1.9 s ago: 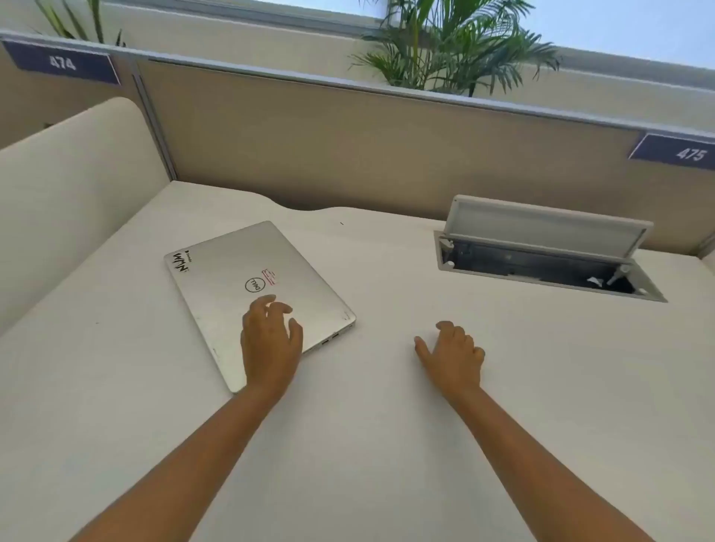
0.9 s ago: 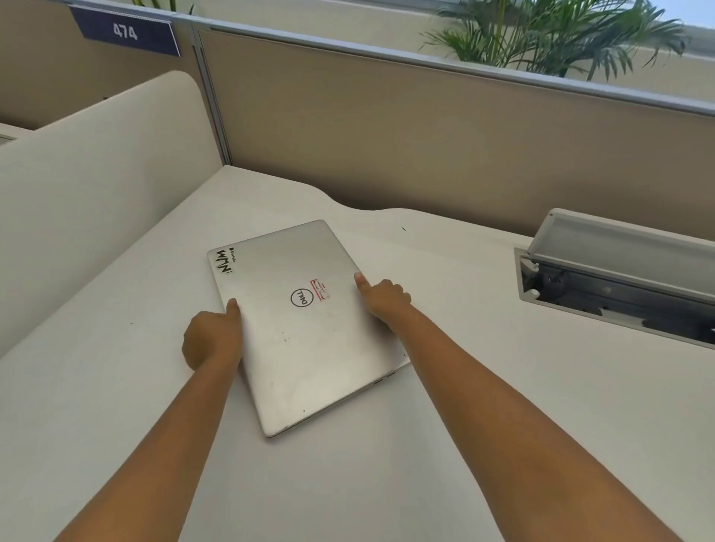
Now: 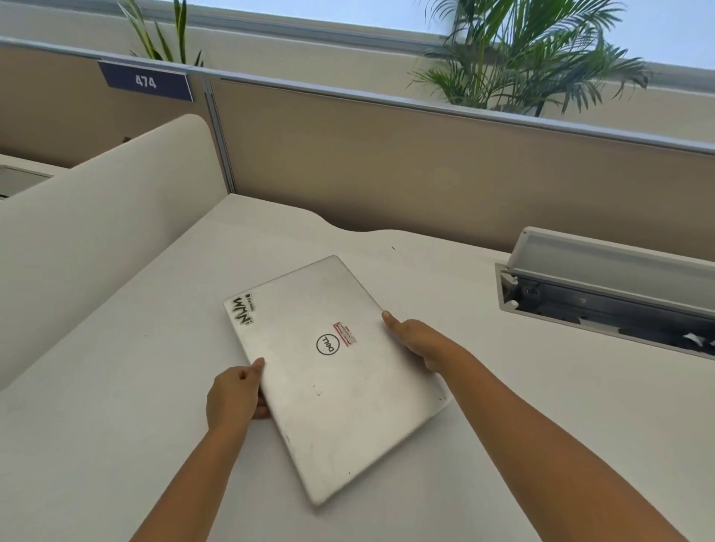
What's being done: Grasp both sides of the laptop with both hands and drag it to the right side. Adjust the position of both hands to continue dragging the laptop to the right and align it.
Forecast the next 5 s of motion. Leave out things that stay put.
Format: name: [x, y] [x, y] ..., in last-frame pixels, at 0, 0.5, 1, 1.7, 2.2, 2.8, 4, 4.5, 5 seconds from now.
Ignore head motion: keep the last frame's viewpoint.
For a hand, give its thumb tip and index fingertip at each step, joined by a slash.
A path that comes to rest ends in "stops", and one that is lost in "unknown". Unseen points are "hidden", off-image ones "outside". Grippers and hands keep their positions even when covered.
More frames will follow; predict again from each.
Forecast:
silver Dell laptop: [330, 355] [360, 392] [401, 445] [456, 525] outside outside outside [463, 534] outside
left hand: [260, 358]/[263, 388] [282, 383]/[284, 415] [316, 437]/[322, 474] [369, 523]/outside outside outside outside [404, 446]/[390, 466] [395, 422]/[376, 394]
right hand: [386, 309]/[395, 336] [418, 344]/[429, 367] [466, 363]/[473, 390] [528, 419]/[529, 432] [524, 452]/[544, 487] [516, 453]/[550, 485] [588, 480]/[593, 474] outside outside

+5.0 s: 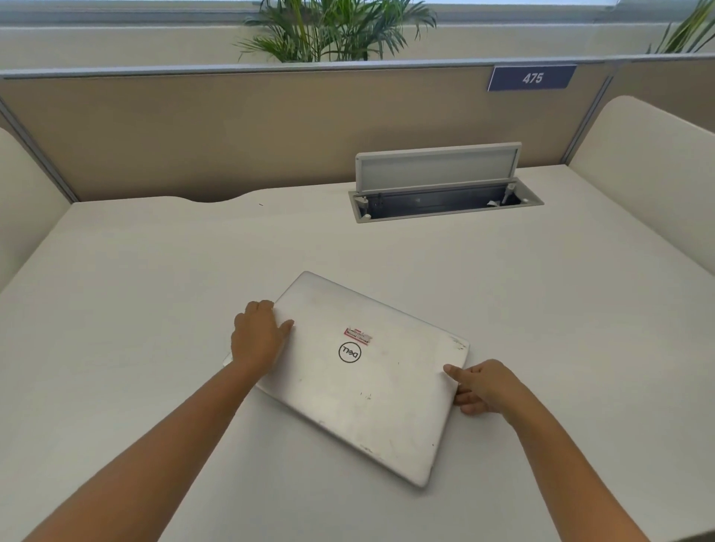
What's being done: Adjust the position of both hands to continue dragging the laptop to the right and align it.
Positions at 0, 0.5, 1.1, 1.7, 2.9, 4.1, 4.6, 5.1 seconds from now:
silver Dell laptop: [350, 362] [349, 362] [347, 364] [346, 365] [333, 337] [324, 329] [322, 329] [319, 326]
left hand: [288, 320]/[270, 309] [284, 315]/[268, 325] [280, 317]/[259, 325] [272, 314]/[253, 324] [229, 335]/[230, 350] [222, 332]/[222, 348] [215, 330]/[220, 343] [211, 331]/[214, 331]
right hand: [442, 367]/[453, 386] [438, 361]/[466, 385] [435, 350]/[459, 381] [440, 349]/[458, 376] [407, 284]/[420, 300] [389, 273]/[403, 286] stops

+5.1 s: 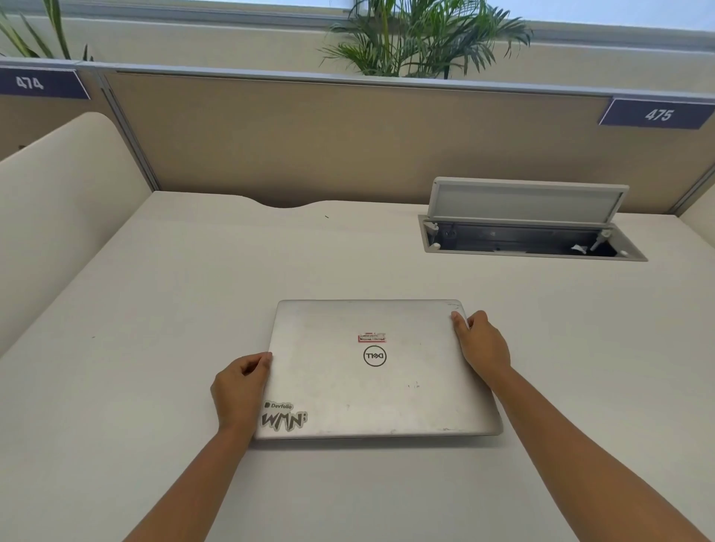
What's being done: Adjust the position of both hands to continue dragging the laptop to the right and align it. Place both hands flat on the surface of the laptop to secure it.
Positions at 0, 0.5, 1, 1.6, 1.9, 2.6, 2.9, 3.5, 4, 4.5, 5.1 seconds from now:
left hand: [265, 353]/[267, 352] [274, 356]/[271, 351] [264, 356]/[271, 352] [258, 366]/[274, 353] [259, 368]/[274, 354] [263, 370]/[272, 356] [266, 367]/[270, 347] [270, 359]/[268, 349] [276, 361]/[280, 359] [275, 361]/[289, 363] [330, 449]/[307, 357]
right hand: [457, 313]/[470, 331] [460, 316]/[466, 333] [461, 321]/[458, 335] [460, 320]/[459, 339] [452, 325]/[451, 333] [454, 325]/[453, 330] [456, 324]/[453, 332] [458, 322]/[460, 332] [462, 323]/[472, 336] [460, 329]/[473, 332] [398, 447]/[384, 379]

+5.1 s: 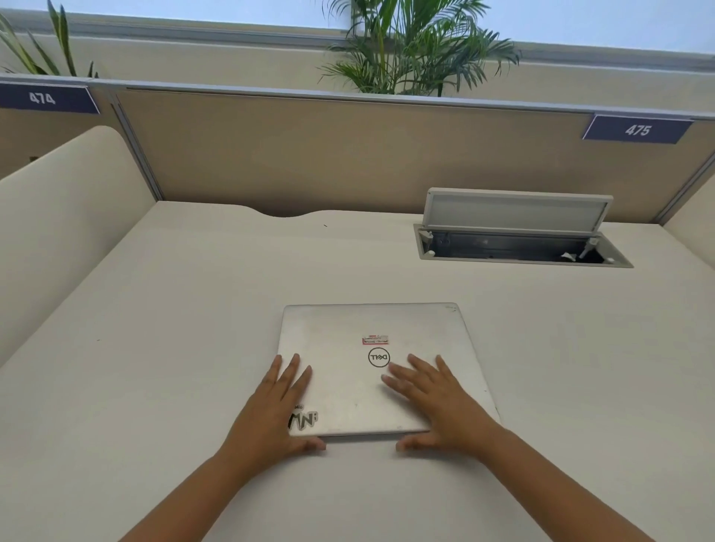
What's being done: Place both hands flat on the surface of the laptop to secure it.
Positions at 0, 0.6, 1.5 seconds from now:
left hand: [330, 445]/[306, 358] [329, 433]/[307, 363] [368, 381]/[347, 367]
right hand: [395, 443]/[381, 378] [393, 432]/[380, 378] [397, 379]/[400, 365]

